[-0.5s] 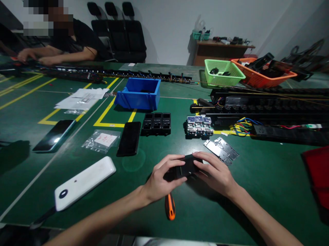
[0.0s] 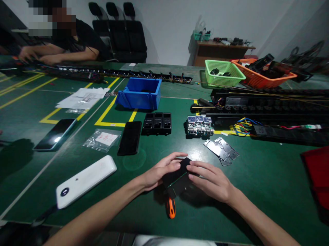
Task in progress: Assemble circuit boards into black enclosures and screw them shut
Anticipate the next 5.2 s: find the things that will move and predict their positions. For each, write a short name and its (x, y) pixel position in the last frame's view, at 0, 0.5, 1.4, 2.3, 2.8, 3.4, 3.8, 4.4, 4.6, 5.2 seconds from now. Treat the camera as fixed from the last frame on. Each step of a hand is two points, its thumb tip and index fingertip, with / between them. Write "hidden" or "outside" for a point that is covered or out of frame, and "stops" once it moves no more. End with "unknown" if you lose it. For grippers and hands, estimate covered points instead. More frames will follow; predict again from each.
black enclosure: (178, 178) (176, 169) (164, 155) (172, 155) (173, 164) stops
orange-handled screwdriver: (170, 200) (170, 200) (182, 185) (212, 157) (215, 170) (211, 164) stops
left hand: (181, 165)/(188, 156) (183, 170)/(182, 153) (169, 149)/(165, 139) (177, 151)/(177, 140) (181, 157)/(182, 148) (183, 161)/(186, 152) stops
right hand: (195, 182)/(188, 177) (192, 174)/(181, 169) (182, 198)/(176, 194) (211, 155)/(214, 153) (212, 165)/(213, 163) (214, 164)/(214, 162) (213, 164)/(213, 163) (212, 166)/(214, 165) (213, 166)/(215, 167) (213, 167)/(216, 169)

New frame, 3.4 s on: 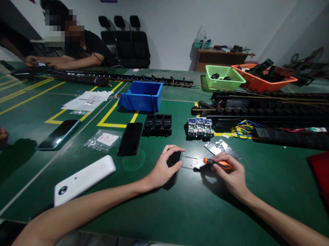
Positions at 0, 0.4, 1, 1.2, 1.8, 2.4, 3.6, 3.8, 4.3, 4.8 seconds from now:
right hand: (214, 165)/(215, 163) (213, 165)/(213, 164) (212, 167)/(214, 166) (213, 167)/(215, 168) (214, 169)/(216, 170) (212, 170)/(213, 167) (211, 171)/(208, 166) (210, 170)/(208, 165) (209, 166)/(207, 162) (212, 169)/(211, 164)

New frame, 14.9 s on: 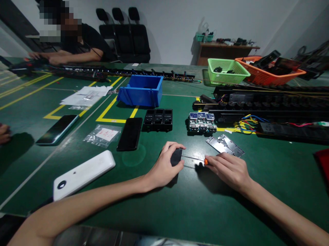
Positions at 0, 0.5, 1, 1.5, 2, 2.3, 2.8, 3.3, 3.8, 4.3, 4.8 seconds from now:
right hand: (209, 165)/(206, 159) (208, 164)/(205, 158) (210, 165)/(206, 160) (208, 166)/(205, 160) (207, 168)/(203, 166) (208, 168)/(206, 161) (207, 169)/(208, 165) (210, 167)/(208, 163) (209, 168)/(208, 163) (206, 169)/(206, 166) (211, 166)/(207, 161)

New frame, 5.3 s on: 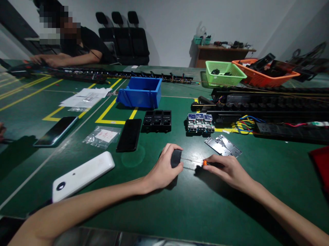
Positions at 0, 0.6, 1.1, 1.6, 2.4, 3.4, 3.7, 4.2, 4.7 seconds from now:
black enclosure: (175, 162) (175, 162) (175, 162) (175, 162) (175, 163) (177, 166) (181, 169) (186, 167) (185, 166)
orange-handled screwdriver: (208, 163) (208, 164) (207, 164) (207, 165) (208, 165) (203, 157) (216, 162) stops
left hand: (181, 163)/(184, 152) (181, 162)/(184, 152) (181, 162)/(184, 152) (181, 163)/(183, 151) (181, 162)/(184, 152) (182, 173)/(182, 156) (182, 177)/(180, 158) (189, 183)/(190, 151) (187, 184)/(189, 152)
right hand: (205, 168)/(205, 168) (209, 165)/(205, 161) (204, 167)/(204, 170) (209, 167)/(206, 164) (205, 169)/(206, 170) (203, 161)/(199, 155) (192, 179)/(187, 158) (194, 180)/(191, 157) (189, 177)/(190, 155)

